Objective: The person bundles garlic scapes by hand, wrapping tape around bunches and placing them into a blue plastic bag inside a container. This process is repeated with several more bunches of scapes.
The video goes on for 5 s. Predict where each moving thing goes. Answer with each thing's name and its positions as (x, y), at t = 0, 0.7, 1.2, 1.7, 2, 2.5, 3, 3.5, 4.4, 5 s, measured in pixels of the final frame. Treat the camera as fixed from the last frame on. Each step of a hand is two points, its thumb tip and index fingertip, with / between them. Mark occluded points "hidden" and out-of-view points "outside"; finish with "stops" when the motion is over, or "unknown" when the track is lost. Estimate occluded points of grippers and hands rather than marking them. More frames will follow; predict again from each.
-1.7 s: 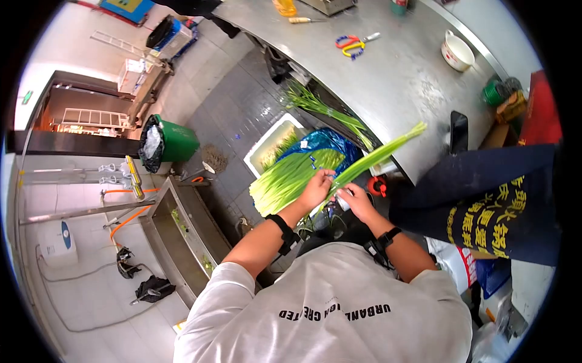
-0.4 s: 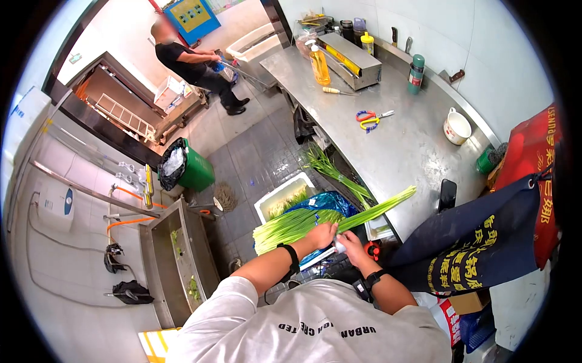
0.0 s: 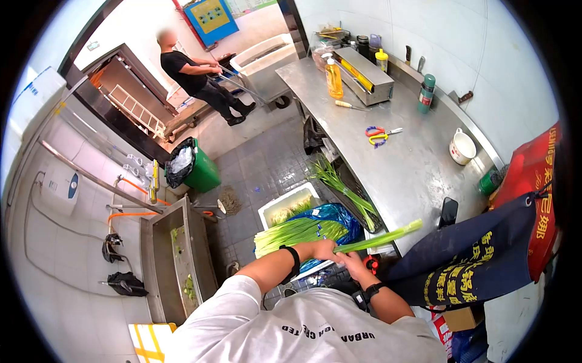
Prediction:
left hand: (341, 262)/(332, 255) (341, 259)/(333, 257) (340, 258)/(335, 254) (340, 254)/(337, 246) (342, 254)/(337, 246) (349, 254)/(339, 247) (351, 249)/(342, 251) (351, 254)/(340, 249) (349, 255)/(339, 242) (346, 244)/(340, 244)
right hand: (337, 251)/(335, 250) (343, 253)/(337, 255) (343, 254)/(338, 254) (343, 256)/(337, 256) (343, 255)/(336, 257) (345, 256)/(336, 261) (345, 256)/(338, 261) (344, 256)/(340, 259) (341, 257)/(339, 257) (342, 253)/(348, 247)

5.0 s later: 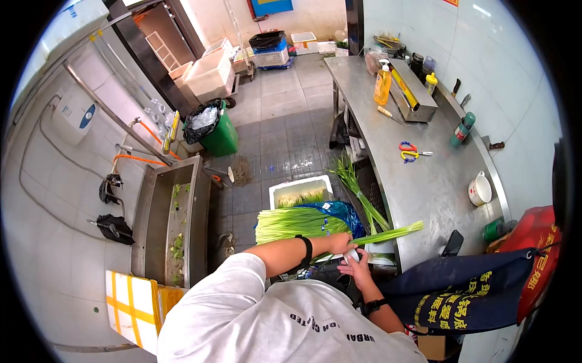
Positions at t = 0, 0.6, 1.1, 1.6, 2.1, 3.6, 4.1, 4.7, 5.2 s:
bunch of green garlic scapes: (361, 241) (357, 238) (358, 234) (359, 231) (354, 231) (359, 240) stops
left hand: (357, 245)/(349, 243) (352, 238)/(343, 241) (353, 245)/(347, 240) (354, 233)/(346, 241) (348, 243)/(345, 239) (356, 247)/(354, 242) (353, 249)/(346, 236) (352, 238)/(345, 240) (352, 247)/(343, 241)
right hand: (350, 253)/(355, 249) (349, 255)/(344, 255) (347, 250)/(342, 254) (345, 250)/(341, 254) (342, 251)/(338, 253) (343, 253)/(340, 260) stops

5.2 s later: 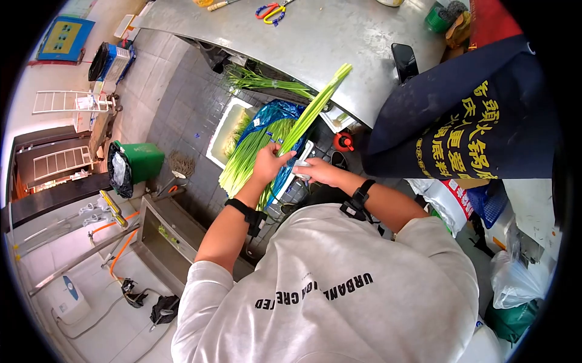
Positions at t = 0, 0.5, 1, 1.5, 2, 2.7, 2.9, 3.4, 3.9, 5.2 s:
bunch of green garlic scapes: (291, 140) (290, 138) (284, 127) (265, 133) (250, 175) (272, 178) (275, 175) (257, 94) (282, 84) (278, 83)
roll of clear tape: (301, 167) (297, 166) (290, 171) (352, 93) (362, 92) stops
left hand: (295, 152)/(283, 153) (300, 142)/(279, 153) (287, 134)/(269, 142) (264, 149)/(248, 145) (235, 188)/(229, 178) (258, 179)/(257, 170) (261, 175)/(261, 166) (262, 174)/(247, 163) (294, 220)/(296, 210) (251, 153)/(239, 144)
right hand: (293, 167)/(296, 171) (287, 170)/(291, 167) (283, 178)/(286, 171) (344, 102)/(347, 92) (271, 174)/(254, 144) (266, 182)/(265, 176) (268, 180)/(272, 177) (250, 106)/(253, 100) (283, 94)/(280, 84) (258, 109)/(258, 106)

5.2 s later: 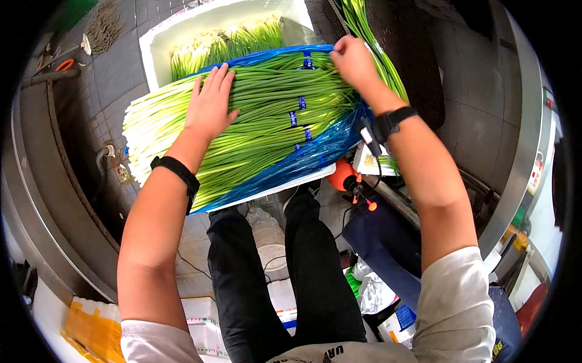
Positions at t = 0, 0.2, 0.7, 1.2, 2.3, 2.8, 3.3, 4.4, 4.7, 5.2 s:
bunch of green garlic scapes: hidden hidden hidden hidden (280, 136) (322, 284) outside hidden hidden hidden
left hand: (234, 106)/(231, 69) (235, 106)/(235, 65) (233, 112)/(235, 81) (222, 119)/(236, 97) (212, 162)/(213, 135) (251, 300)/(251, 288) outside unknown
right hand: (331, 51)/(337, 47) (295, 89)/(296, 60) (299, 93)/(294, 86) (307, 109)/(301, 98) (349, 114)/(364, 113) (395, 221)/(416, 227) outside unknown

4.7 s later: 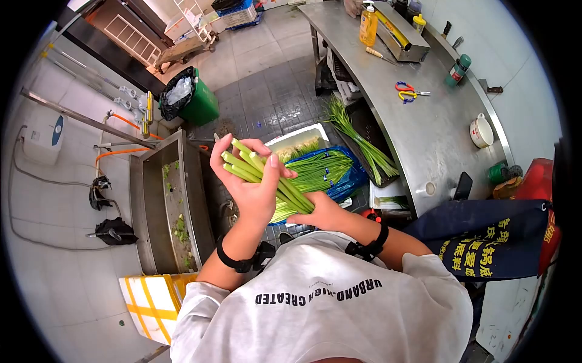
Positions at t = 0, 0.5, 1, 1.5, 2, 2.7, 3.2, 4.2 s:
roll of clear tape: (429, 189) (429, 189) (429, 189) (429, 189) (429, 189) (376, 178) (331, 188) (336, 188)
bunch of green garlic scapes: (284, 189) (289, 188) (280, 189) (292, 187) (305, 212) (296, 196) (289, 195) (287, 204)
left hand: (272, 155)/(228, 132) (274, 161)/(253, 144) (296, 169)/(292, 180) (310, 196)/(305, 175) (306, 190)/(299, 197) (317, 187)/(314, 177) (320, 193)/(312, 179) (312, 201)/(306, 188)
right hand: (288, 218)/(290, 205) (302, 203)/(304, 214) (290, 222)/(290, 209) (296, 190)/(300, 172) (367, 164)/(374, 149) (375, 186)/(380, 181) (325, 208)/(343, 197) (324, 201)/(344, 194)

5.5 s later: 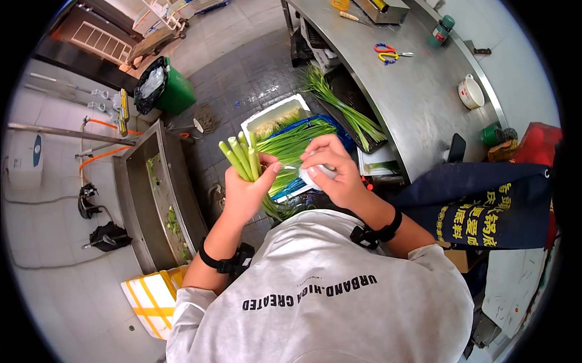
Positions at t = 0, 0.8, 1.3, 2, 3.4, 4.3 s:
roll of clear tape: (317, 173) (264, 182) (260, 172) (265, 167) hidden (284, 170)
bunch of green garlic scapes: (251, 171) (261, 158) (262, 157) (263, 161) (283, 184) (278, 165)
left hand: (275, 164)/(273, 163) (285, 161)/(266, 141) (287, 174)/(268, 150) (238, 153)/(275, 152) (280, 157)/(282, 153) (281, 177)/(280, 147)
right hand: (309, 172)/(305, 166) (269, 167)/(272, 159) (264, 169)/(277, 159) (273, 173)/(275, 132) (287, 197)/(273, 179) (295, 185)/(282, 146)

